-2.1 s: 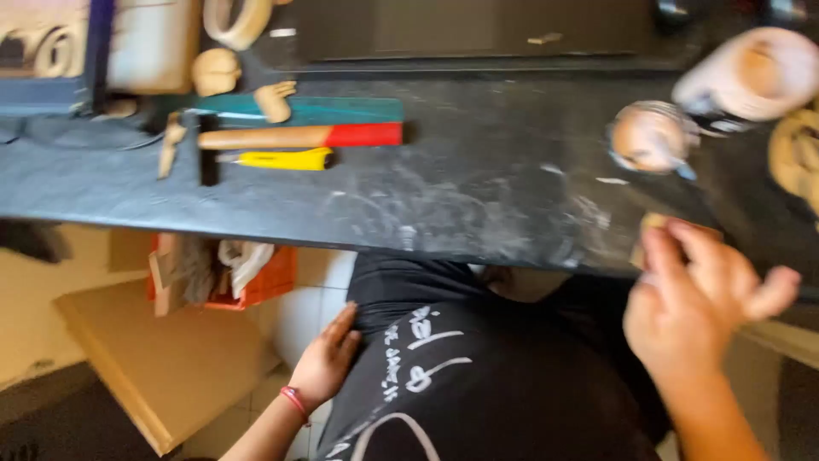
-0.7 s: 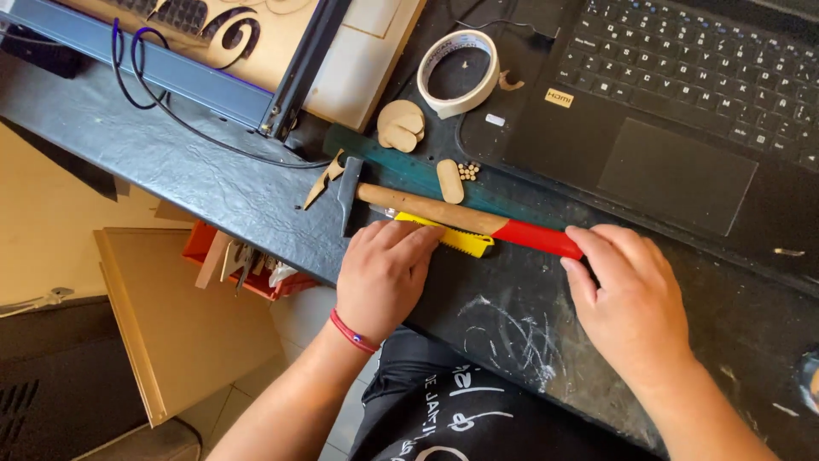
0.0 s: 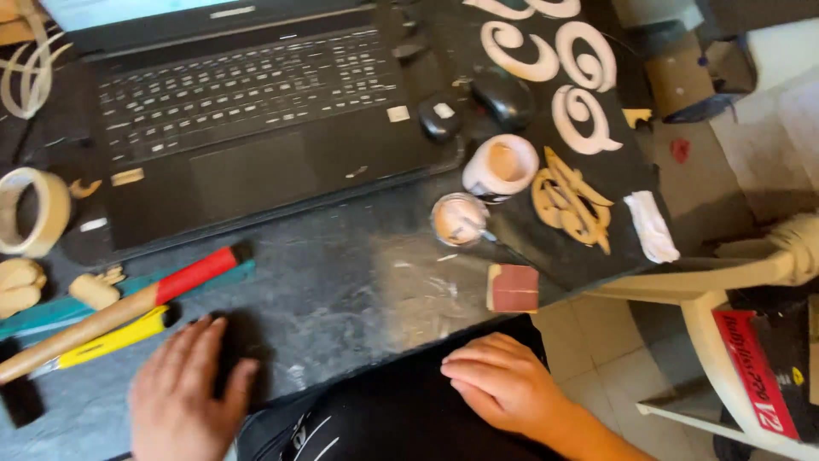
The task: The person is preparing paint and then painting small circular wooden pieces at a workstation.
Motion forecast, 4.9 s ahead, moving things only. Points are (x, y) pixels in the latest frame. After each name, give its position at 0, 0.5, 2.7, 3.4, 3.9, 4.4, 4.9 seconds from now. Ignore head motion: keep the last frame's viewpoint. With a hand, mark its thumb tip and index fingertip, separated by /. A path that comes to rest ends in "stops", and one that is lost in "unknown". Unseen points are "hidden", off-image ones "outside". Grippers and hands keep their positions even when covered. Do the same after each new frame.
jagged white scrap board: (637, 117) (637, 117) (598, 64) (763, 4) (556, 222) (322, 344) (338, 341)
left hand: (251, 360)/(219, 320) (448, 353)/(408, 276) unknown
right hand: (450, 377)/(443, 369) (575, 349)/(565, 341) (625, 108)/(604, 120) (781, 162)/(773, 148) (443, 387)/(423, 344) (455, 383)/(436, 372) (454, 343)/(433, 356)

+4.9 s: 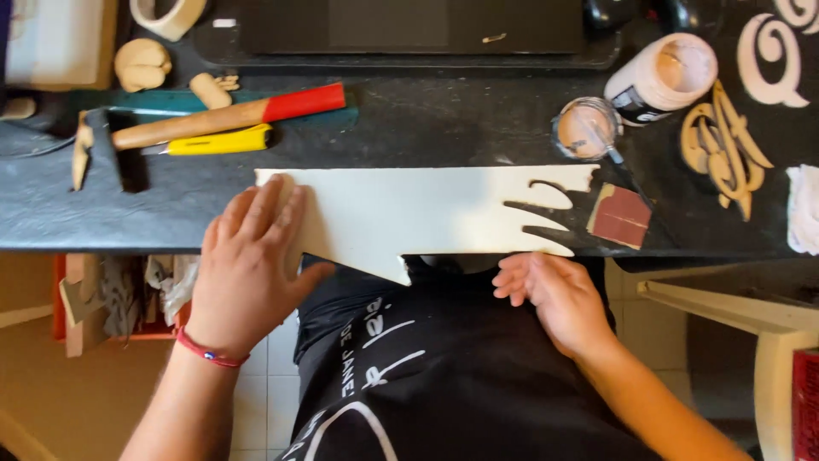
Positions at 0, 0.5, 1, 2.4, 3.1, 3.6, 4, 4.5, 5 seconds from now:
jagged white scrap board: (416, 214) (429, 204) (427, 199) (412, 198) stops
pile of unpainted wooden letters: (724, 147) (724, 147) (724, 147) (724, 147) (742, 142) (739, 147) (739, 136) (748, 142) (748, 142)
small wooden disc: hidden hidden hidden hidden hidden hidden (730, 153) (604, 172) (475, 193)
left hand: (330, 271)/(299, 189) (357, 243)/(336, 167) (371, 251)/(336, 166) (298, 248)/(268, 185) (336, 232)/(321, 171) (370, 240)/(369, 170) (402, 251)/(412, 183) (400, 252)/(401, 192) (382, 250)/(384, 200)
right hand: (533, 256)/(502, 266) (565, 259)/(535, 257) (634, 193)/(645, 170) outside (716, 198)/(757, 113) (752, 188)/(758, 173) (749, 167)/(743, 138) (566, 213)/(566, 205) (618, 164)/(629, 151)

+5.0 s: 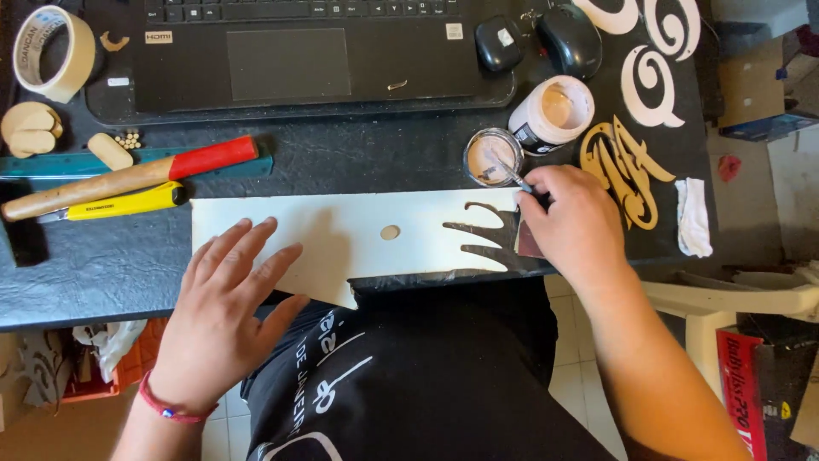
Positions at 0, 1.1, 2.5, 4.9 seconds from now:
thin black paintbrush: (537, 196) (562, 235) (794, 69) outside
left hand: (300, 301)/(296, 252) (455, 275)/(479, 213) (364, 273)/(365, 244) unknown
right hand: (520, 194)/(529, 181) (542, 237)/(543, 219) (715, 69)/(686, 70) outside

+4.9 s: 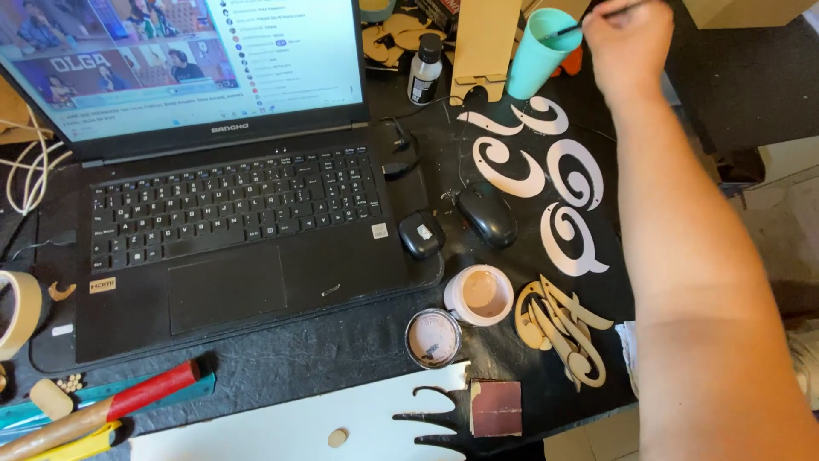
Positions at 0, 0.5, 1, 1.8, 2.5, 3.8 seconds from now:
thin black paintbrush: (608, 15) (586, 30) (564, 7) outside outside outside
teal plastic cup: (541, 51) (541, 51) (564, 53) outside outside outside
right hand: (591, 15)/(592, 11) (563, 39)/(564, 42) (567, 60)/(580, 61) outside outside outside

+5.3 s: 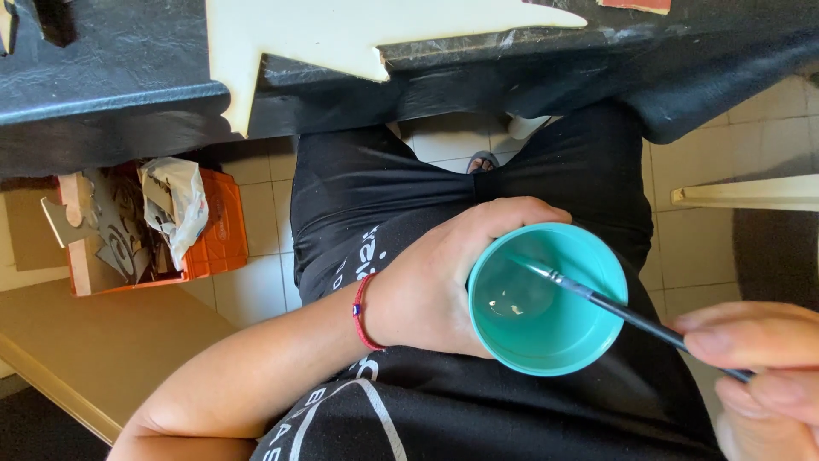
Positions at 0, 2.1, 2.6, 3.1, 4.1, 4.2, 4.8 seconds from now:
thin black paintbrush: (653, 328) hidden hidden (603, 368) (636, 344) (640, 339) (623, 346)
teal plastic cup: (546, 298) (547, 314) (552, 313) (546, 322) (536, 304) stops
left hand: (534, 364)/(561, 218) (541, 365)/(570, 234) (545, 364)/(573, 236) (544, 376)/(574, 246) (520, 357)/(560, 239) (518, 358)/(561, 241) (521, 359)/(564, 247)

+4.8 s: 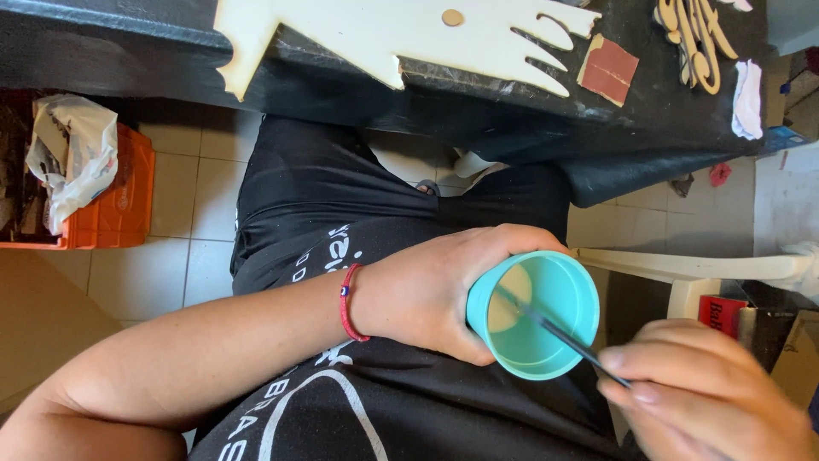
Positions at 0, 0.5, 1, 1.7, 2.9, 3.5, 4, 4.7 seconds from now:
thin black paintbrush: (591, 356) (640, 340) (649, 337) (600, 359) (598, 360) (577, 368) (637, 339) (635, 319)
left hand: (516, 359)/(568, 265) (506, 363)/(565, 261) (512, 354)/(566, 260) (511, 359)/(560, 265) (513, 350)/(548, 247) (511, 351)/(555, 261) (510, 353)/(555, 255) (497, 356)/(557, 252)
right hand: (606, 395)/(641, 385) (637, 363)/(670, 359) (608, 328)/(646, 334) (554, 341)/(572, 355) (620, 392)/(652, 400) (599, 403)/(628, 405) (623, 345)/(670, 334) (552, 313)/(574, 308)

